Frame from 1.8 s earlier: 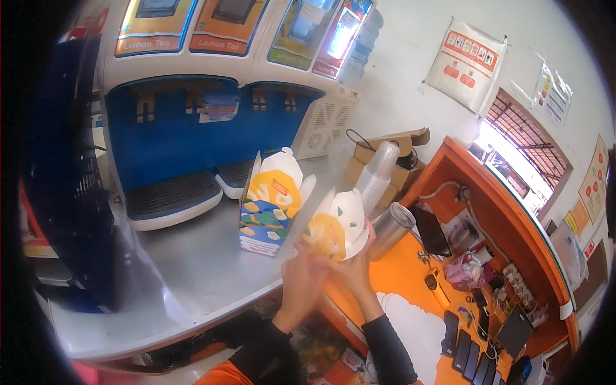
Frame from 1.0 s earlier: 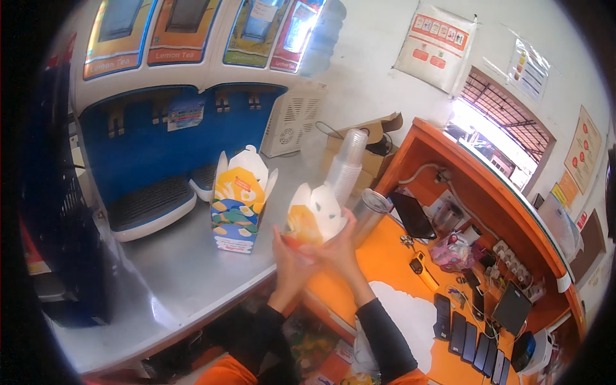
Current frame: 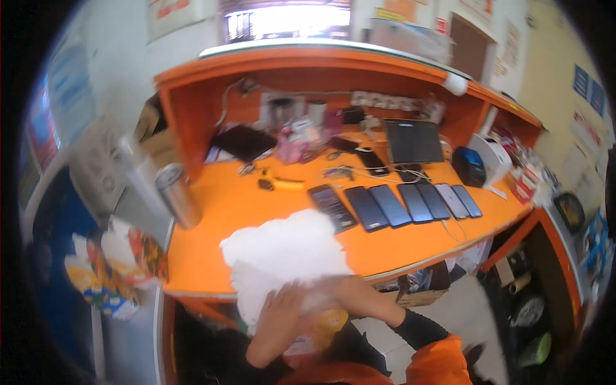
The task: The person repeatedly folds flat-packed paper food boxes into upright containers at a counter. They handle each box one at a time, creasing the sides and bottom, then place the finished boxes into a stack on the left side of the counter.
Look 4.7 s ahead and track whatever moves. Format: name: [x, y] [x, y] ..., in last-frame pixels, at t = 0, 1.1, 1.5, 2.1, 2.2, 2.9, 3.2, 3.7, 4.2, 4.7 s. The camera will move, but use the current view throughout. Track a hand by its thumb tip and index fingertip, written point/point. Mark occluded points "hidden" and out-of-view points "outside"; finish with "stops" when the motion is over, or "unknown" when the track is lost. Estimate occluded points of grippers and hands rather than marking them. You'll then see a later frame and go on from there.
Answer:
colorful printed paper food box: [289, 274] [312, 240] [325, 303] [305, 297] [295, 310] [283, 310] [282, 308] [289, 314] [304, 239] [276, 293]
left hand: [316, 317]/[303, 287] [285, 312]/[291, 295] [307, 342]/[300, 288] [234, 328]/[265, 290] [232, 313]/[267, 282] [290, 316]/[285, 293] [293, 316]/[290, 291] [299, 324]/[294, 299] [303, 322]/[300, 309] [300, 354]/[301, 320]
right hand: [321, 310]/[315, 288] [300, 311]/[295, 266] [309, 284]/[309, 274] [301, 296]/[299, 253] [307, 301]/[302, 268] [325, 302]/[305, 300] [324, 302]/[308, 291] [321, 313]/[300, 282] [337, 264]/[362, 207] [313, 329]/[311, 320]

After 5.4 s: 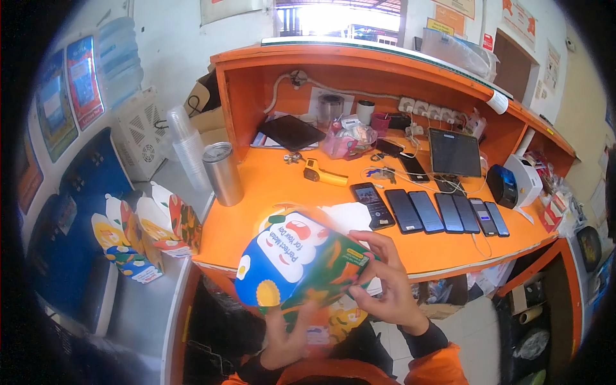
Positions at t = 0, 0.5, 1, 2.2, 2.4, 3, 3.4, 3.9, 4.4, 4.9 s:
colorful printed paper food box: [300, 263] [303, 279] [276, 279] [342, 261] [339, 279] [309, 287] [305, 272] [308, 270] [309, 301] [308, 275]
left hand: [308, 305]/[308, 290] [291, 322]/[294, 285] [319, 335]/[318, 308] [341, 299]/[340, 284] [331, 329]/[332, 296] [266, 305]/[285, 276] [294, 298]/[296, 284] [301, 305]/[296, 283] [297, 325]/[300, 300] [326, 317]/[319, 293]
right hand: [351, 292]/[357, 288] [342, 304]/[353, 291] [369, 257]/[379, 225] [414, 260]/[429, 231] [361, 288]/[378, 235] [341, 313]/[341, 303] [345, 308]/[348, 300] [340, 297]/[351, 289] [340, 324]/[345, 307] [328, 308]/[315, 276]

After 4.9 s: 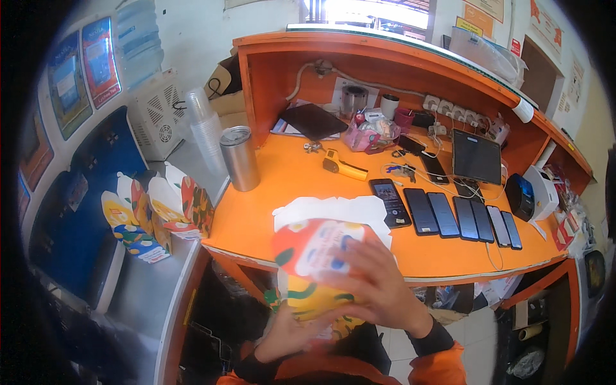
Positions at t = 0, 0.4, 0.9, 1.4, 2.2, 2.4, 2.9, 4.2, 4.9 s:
colorful printed paper food box: [320, 269] [327, 291] [324, 305] [322, 301] [204, 225] [134, 169] [169, 182] stops
stack of flat white box blanks: [332, 212] [332, 212] [332, 212] [332, 212] [332, 212] [332, 212] [326, 249] [340, 232] [341, 232]
stack of flat colorful box blanks: [337, 329] [337, 329] [337, 329] [337, 329] [337, 329] [337, 329] [337, 329] [273, 327] [296, 242]
left hand: [333, 315]/[328, 290] [305, 339]/[329, 306] [319, 304]/[322, 286] [320, 297]/[324, 280] [216, 278]/[225, 260] [152, 159]/[149, 153] [183, 154]/[163, 135] [248, 335]/[232, 325] [252, 236]/[256, 229]
right hand: [337, 306]/[327, 273] [351, 289]/[347, 274] [361, 284]/[355, 285] [357, 299]/[343, 284] [358, 294]/[370, 245] [358, 290]/[363, 252] [359, 309]/[357, 278] [376, 276]/[367, 258] [365, 281]/[360, 271]

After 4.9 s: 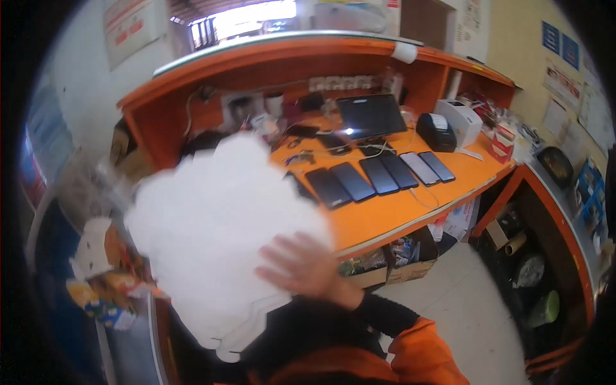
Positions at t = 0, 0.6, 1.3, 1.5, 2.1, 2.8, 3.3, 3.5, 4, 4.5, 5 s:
stack of flat white box blanks: [226, 239] [248, 225] stops
stack of flat colorful box blanks: [221, 261] [219, 200] stops
printed paper receipt: [439, 121] [439, 121] [436, 131] [444, 125] [464, 101] [475, 96] [478, 91] [484, 96] [504, 113] [493, 107] [492, 108]
left hand: [191, 272]/[194, 265] [242, 211]/[225, 198] [374, 126]/[366, 122] [393, 124]/[387, 123] [463, 137]/[448, 129] [465, 129]/[454, 122] unknown
right hand: [277, 274]/[262, 267] [403, 171]/[403, 158] [441, 136]/[448, 133] [447, 124]/[448, 126] [469, 92]/[461, 91] [484, 83]/[480, 80] [485, 78]/[480, 73] [493, 78]/[488, 73] [513, 96]/[508, 90] [496, 88]/[490, 81] [495, 87]/[487, 81]

